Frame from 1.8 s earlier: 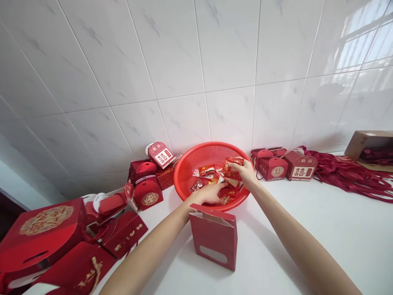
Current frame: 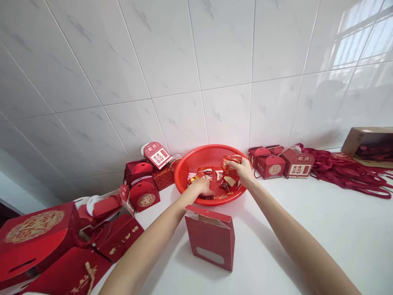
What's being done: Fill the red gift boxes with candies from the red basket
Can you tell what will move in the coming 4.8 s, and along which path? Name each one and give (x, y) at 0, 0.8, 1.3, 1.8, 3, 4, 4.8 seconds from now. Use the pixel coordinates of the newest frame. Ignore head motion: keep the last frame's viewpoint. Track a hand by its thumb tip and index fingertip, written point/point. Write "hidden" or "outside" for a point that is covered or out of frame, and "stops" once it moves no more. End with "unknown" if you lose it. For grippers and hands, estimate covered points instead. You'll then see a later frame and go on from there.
left hand: (213, 197)/(209, 194) (217, 185)/(218, 187) (212, 174)/(216, 162) (213, 188)/(222, 186) (215, 201)/(225, 201) (212, 168)/(211, 161) (207, 180)/(216, 178)
right hand: (224, 161)/(229, 159) (225, 162)/(228, 159) (224, 162)/(225, 160) (223, 163)/(224, 161) (223, 163)/(225, 160) (220, 166)/(221, 163) (219, 165)/(222, 163)

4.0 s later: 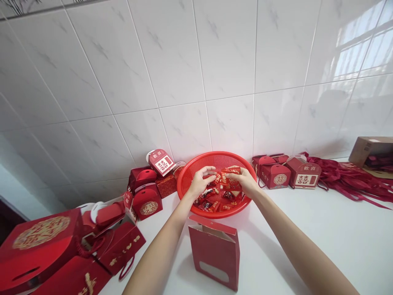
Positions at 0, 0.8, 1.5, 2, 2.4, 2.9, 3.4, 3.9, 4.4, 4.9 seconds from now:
tall red gift box with window: (214, 253) (214, 253) (214, 253) (219, 249) (226, 250) (227, 248) (228, 250) (229, 250) (233, 250) (233, 247)
bunch of red candy packets: (230, 175) (230, 175) (228, 173) (247, 178) (230, 206) (226, 197) (219, 219) (215, 222) (225, 229) (221, 230)
left hand: (216, 177)/(215, 169) (210, 188)/(220, 186) (212, 172)/(208, 164) (206, 228)/(211, 227) (217, 233)/(224, 212) (218, 236)/(222, 213) (217, 238)/(221, 222) (212, 257)/(219, 229) (210, 256)/(225, 216) (210, 257)/(225, 215)
right hand: (224, 174)/(225, 171) (224, 174)/(226, 171) (222, 175)/(222, 170) (236, 186)/(237, 178) (226, 207)/(222, 209) (217, 198)/(219, 197) (220, 220)/(215, 222) (215, 219)/(220, 226) (224, 234)/(235, 240) (224, 234)/(214, 236)

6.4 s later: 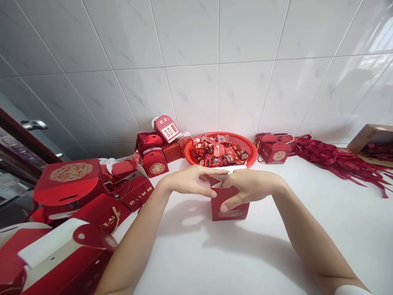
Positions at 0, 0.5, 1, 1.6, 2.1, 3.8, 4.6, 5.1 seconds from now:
tall red gift box with window: (230, 199) (230, 199) (231, 198) (229, 192) (230, 193) (289, 152) (300, 152) (300, 152)
left hand: (215, 197)/(229, 173) (216, 198)/(233, 171) (217, 195)/(232, 170) (218, 179)/(227, 160) (221, 182)/(218, 179) (216, 166)/(217, 167) unknown
right hand: (218, 212)/(229, 204) (225, 223)/(224, 203) (226, 228)/(229, 207) (237, 173)/(231, 160) (235, 173)/(245, 180) (274, 140)/(277, 134) (176, 262)/(179, 257) (175, 263)/(177, 255)

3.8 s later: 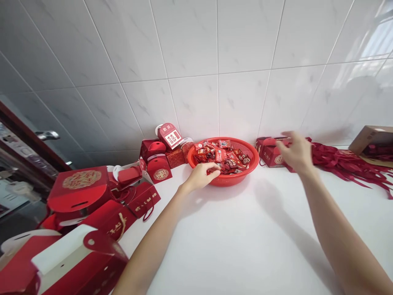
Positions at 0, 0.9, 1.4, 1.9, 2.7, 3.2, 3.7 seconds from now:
tall red gift box with window: (291, 156) (301, 154) stops
red gift box with gold emblem and cord handles: (80, 192) hidden hidden (201, 181) (218, 221) (211, 216) (210, 215)
right hand: (276, 144)/(278, 138) (183, 269)/(185, 263) (181, 270)/(184, 262) (202, 238)/(192, 237) (220, 215)/(228, 217) (233, 215)/(242, 214) (218, 200)/(235, 210)

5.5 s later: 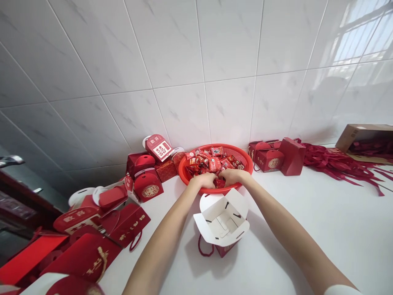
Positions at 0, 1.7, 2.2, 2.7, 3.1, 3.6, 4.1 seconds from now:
small handful of wrapped candies: hidden (216, 165) (216, 161) (218, 163) (220, 162) (227, 159) (228, 158)
left hand: (213, 190)/(220, 184) (214, 156)/(216, 161) (219, 163)/(222, 157) (209, 162)/(206, 146) (215, 163)/(215, 146) (193, 161)/(197, 156) (202, 171)/(202, 163)
right hand: (224, 188)/(222, 186) (216, 168)/(216, 169) (214, 166)/(216, 168) (218, 165)/(226, 163) (219, 167)/(219, 164) (225, 158)/(227, 159) (224, 157)/(228, 158)

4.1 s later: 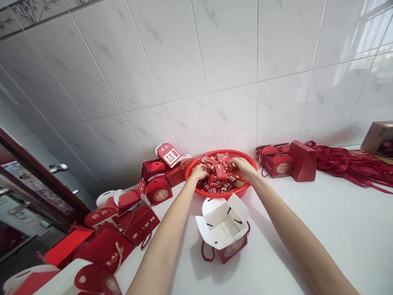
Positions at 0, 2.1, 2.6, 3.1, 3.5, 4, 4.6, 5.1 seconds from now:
left hand: (208, 175)/(208, 169) (213, 182)/(211, 182) (211, 170)/(211, 172) (207, 161)/(207, 163) (204, 161)/(205, 158) (207, 191)/(211, 186) (213, 168)/(215, 170) (209, 170)/(212, 165)

